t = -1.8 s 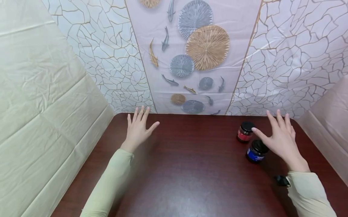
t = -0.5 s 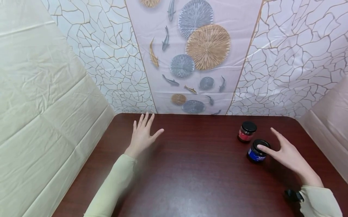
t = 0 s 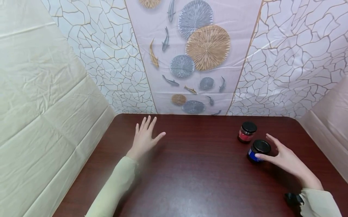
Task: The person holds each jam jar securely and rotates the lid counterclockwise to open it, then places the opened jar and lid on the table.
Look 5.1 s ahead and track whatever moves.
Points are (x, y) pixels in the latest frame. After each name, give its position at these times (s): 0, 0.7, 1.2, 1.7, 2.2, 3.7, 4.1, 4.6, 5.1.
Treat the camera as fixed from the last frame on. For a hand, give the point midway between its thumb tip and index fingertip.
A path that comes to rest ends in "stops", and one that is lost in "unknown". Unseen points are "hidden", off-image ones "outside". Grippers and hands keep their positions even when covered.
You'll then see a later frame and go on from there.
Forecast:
blue-labeled jam jar: (258, 153) (258, 153) (259, 152) (259, 152) (259, 152) (259, 152) (259, 152) (261, 150) (266, 146)
black lid of the blue-labeled jar: (262, 146) (262, 146) (262, 146) (262, 146) (261, 146) (262, 146) (262, 146) (263, 144) (269, 141)
right hand: (264, 142) (264, 149) (260, 150) (259, 151) (258, 152) (258, 151) (259, 151) (260, 148) (265, 145)

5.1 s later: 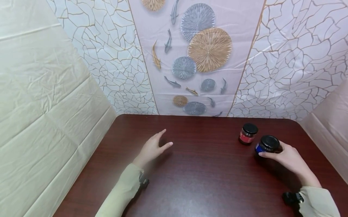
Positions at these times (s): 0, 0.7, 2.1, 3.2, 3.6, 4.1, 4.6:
blue-labeled jam jar: (267, 148) (276, 142) (288, 131) (279, 124) (269, 124) (263, 124) (253, 125)
black lid of the blue-labeled jar: (270, 142) (280, 136) (294, 125) (283, 117) (272, 117) (265, 117) (256, 118)
right hand: (266, 146) (275, 142) (284, 130) (275, 124) (266, 123) (258, 123) (250, 125)

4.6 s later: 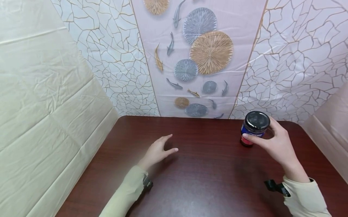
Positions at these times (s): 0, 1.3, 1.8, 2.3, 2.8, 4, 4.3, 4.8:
blue-labeled jam jar: (254, 126) (241, 129) (235, 131) (227, 134) (221, 136) (214, 139) (212, 140) (209, 141)
black lid of the blue-labeled jar: (257, 119) (242, 124) (237, 125) (227, 128) (221, 130) (213, 134) (211, 134) (208, 135)
right hand: (251, 126) (237, 129) (232, 131) (225, 135) (219, 138) (213, 139) (211, 140) (208, 141)

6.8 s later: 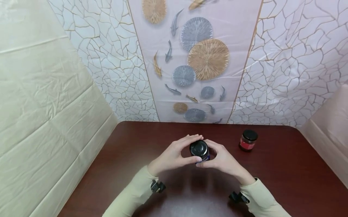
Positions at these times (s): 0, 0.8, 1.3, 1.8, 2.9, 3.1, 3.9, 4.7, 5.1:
blue-labeled jam jar: (201, 152) (196, 157) (196, 152) (196, 150) (194, 146) (193, 147) (191, 162) (191, 163) (193, 153)
black lid of the blue-labeled jar: (198, 148) (195, 152) (193, 147) (191, 144) (188, 142) (188, 143) (190, 153) (191, 155) (187, 146)
left hand: (204, 147) (204, 152) (201, 146) (201, 142) (200, 137) (201, 139) (201, 154) (204, 157) (201, 146)
right hand: (199, 154) (196, 160) (196, 153) (195, 149) (193, 145) (193, 146) (193, 161) (191, 164) (193, 155)

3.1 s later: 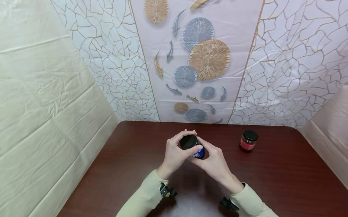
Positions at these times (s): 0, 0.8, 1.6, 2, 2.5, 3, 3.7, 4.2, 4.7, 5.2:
blue-labeled jam jar: (194, 147) (192, 161) (192, 163) (194, 153) (194, 146) (196, 142) (196, 154) (194, 152) (194, 145) (196, 143)
black lid of the blue-labeled jar: (189, 142) (191, 153) (192, 155) (188, 146) (185, 139) (187, 135) (188, 148) (186, 145) (185, 139) (186, 137)
left hand: (201, 139) (202, 154) (204, 156) (202, 145) (198, 137) (200, 131) (199, 146) (199, 144) (199, 135) (200, 133)
right hand: (194, 146) (194, 160) (192, 164) (194, 154) (196, 146) (200, 142) (198, 156) (195, 153) (197, 146) (198, 144)

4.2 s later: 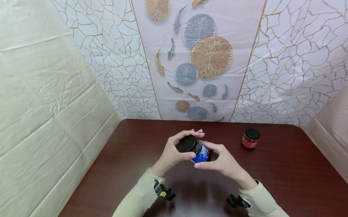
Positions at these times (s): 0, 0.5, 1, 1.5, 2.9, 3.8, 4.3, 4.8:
blue-labeled jam jar: (196, 150) (196, 143) (198, 142) (201, 160) (201, 146) (199, 155) (200, 145) (200, 144)
black lid of the blue-labeled jar: (187, 143) (186, 137) (188, 135) (194, 152) (192, 139) (191, 150) (191, 139) (191, 138)
left hand: (201, 143) (201, 133) (202, 131) (202, 151) (198, 136) (196, 150) (196, 140) (196, 138)
right hand: (197, 152) (198, 144) (200, 142) (204, 162) (203, 147) (200, 156) (200, 148) (200, 146)

